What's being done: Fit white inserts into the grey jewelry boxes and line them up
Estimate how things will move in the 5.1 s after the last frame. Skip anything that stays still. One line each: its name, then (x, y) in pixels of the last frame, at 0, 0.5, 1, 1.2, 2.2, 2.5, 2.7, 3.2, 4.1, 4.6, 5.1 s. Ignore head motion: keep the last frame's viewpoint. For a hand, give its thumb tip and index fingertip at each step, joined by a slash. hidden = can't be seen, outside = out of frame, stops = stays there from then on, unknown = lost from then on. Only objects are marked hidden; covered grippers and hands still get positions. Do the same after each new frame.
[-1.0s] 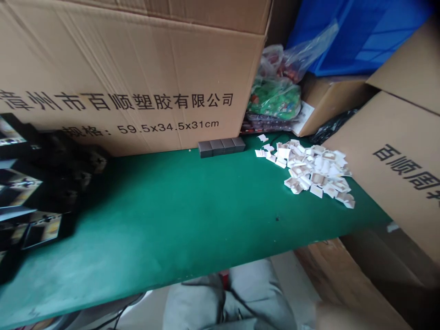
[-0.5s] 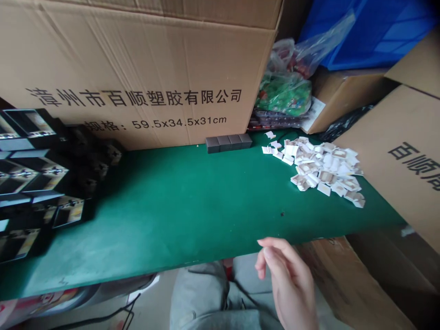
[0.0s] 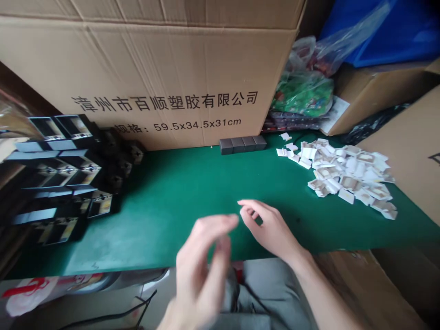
grey hinged jewelry box: (59, 229) (52, 237) (182, 215) (231, 190) (225, 159) (225, 160) (225, 160) (224, 160) (228, 161) (229, 162) (232, 163)
white folded box insert: (282, 152) (282, 152) (282, 152) (282, 152) (280, 149) (281, 150) (280, 148) (237, 164) (238, 158) (244, 163) (236, 162)
right hand: (245, 211)/(238, 207) (249, 186)/(245, 188) (250, 184)/(245, 186) (253, 179)/(249, 181) (278, 153)/(277, 148) (276, 155)/(274, 152) (277, 150)/(273, 147) (238, 162)/(239, 158) (241, 166)/(241, 165) (243, 163)/(242, 157) (238, 163)/(239, 164)

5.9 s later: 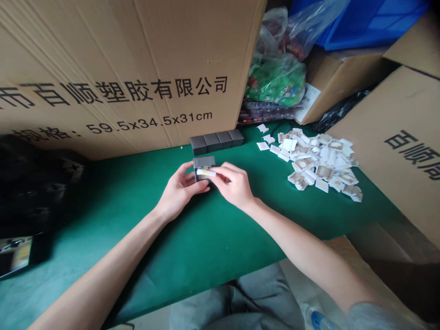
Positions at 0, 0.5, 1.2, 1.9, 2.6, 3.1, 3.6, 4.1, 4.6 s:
grey hinged jewelry box: (204, 170) (204, 168) (206, 173) (206, 174) (206, 176) (206, 176) (203, 174) (208, 177) (210, 182)
white folded box insert: (206, 173) (206, 173) (204, 176) (204, 175) (203, 176) (202, 180) (199, 177) (202, 178) (206, 183)
left hand: (209, 182)/(202, 164) (210, 182)/(205, 167) (210, 180)/(208, 169) (209, 178)/(208, 172) (208, 179)/(207, 174) (208, 180)/(207, 176) (198, 178)/(200, 168) (196, 182)/(204, 165) (201, 184)/(205, 170)
right hand: (209, 174)/(204, 174) (210, 175)/(204, 175) (210, 176)/(205, 175) (207, 177)/(205, 179) (207, 179)/(204, 180) (209, 180)/(202, 178) (210, 178)/(206, 177) (208, 184)/(201, 157) (212, 180)/(200, 164)

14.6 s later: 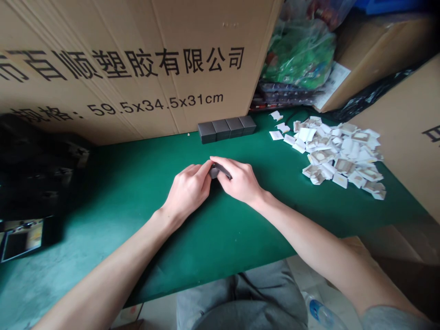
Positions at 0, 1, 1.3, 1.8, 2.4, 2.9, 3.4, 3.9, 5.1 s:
grey hinged jewelry box: (218, 171) (218, 171) (217, 171) (209, 166) (205, 162) (209, 164) (209, 163) (214, 164) (219, 170)
white folded box insert: (214, 172) (214, 173) (213, 173) (207, 165) (203, 161) (206, 164) (206, 163) (213, 162) (218, 166)
left hand: (206, 173)/(213, 165) (204, 174)/(215, 164) (203, 174)/(215, 162) (197, 166)/(205, 157) (197, 162)/(200, 156) (204, 169)/(205, 155) (205, 164)/(206, 154) (215, 167)/(209, 153) (221, 174)/(215, 158)
right hand: (222, 170)/(209, 159) (223, 170)/(208, 159) (221, 170)/(209, 159) (244, 144)/(232, 145) (218, 177)/(205, 160) (221, 176)/(208, 157) (219, 173)/(206, 160) (222, 160)/(221, 142) (224, 165)/(216, 148)

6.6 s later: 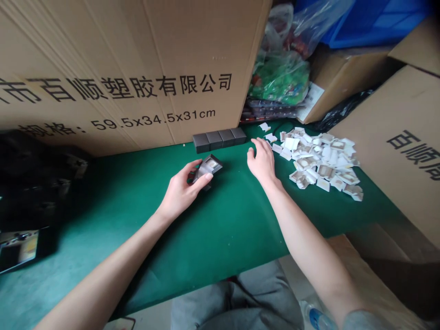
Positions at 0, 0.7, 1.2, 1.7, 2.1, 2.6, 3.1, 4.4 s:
grey hinged jewelry box: (207, 171) (203, 167) (199, 166) (201, 166) (201, 166) (202, 166) (207, 169) (210, 173)
white folded box insert: (208, 168) (203, 163) (200, 161) (201, 163) (201, 162) (202, 163) (206, 165) (208, 172)
flat white box insert: (265, 144) (244, 161) (224, 175) (225, 171) (214, 166) (209, 170) (208, 168) (213, 165)
left hand: (210, 175)/(203, 162) (207, 172)/(198, 157) (207, 175)/(194, 153) (207, 175)/(197, 155) (209, 176)/(198, 156) (212, 179)/(199, 157) (215, 184)/(204, 160) (217, 187)/(208, 161)
right hand: (251, 149)/(250, 140) (250, 150)/(244, 148) (224, 172)/(218, 166) (224, 167)/(226, 170) (220, 167)/(220, 165) (215, 175)/(211, 177) (216, 172)/(209, 175) (221, 167)/(215, 167)

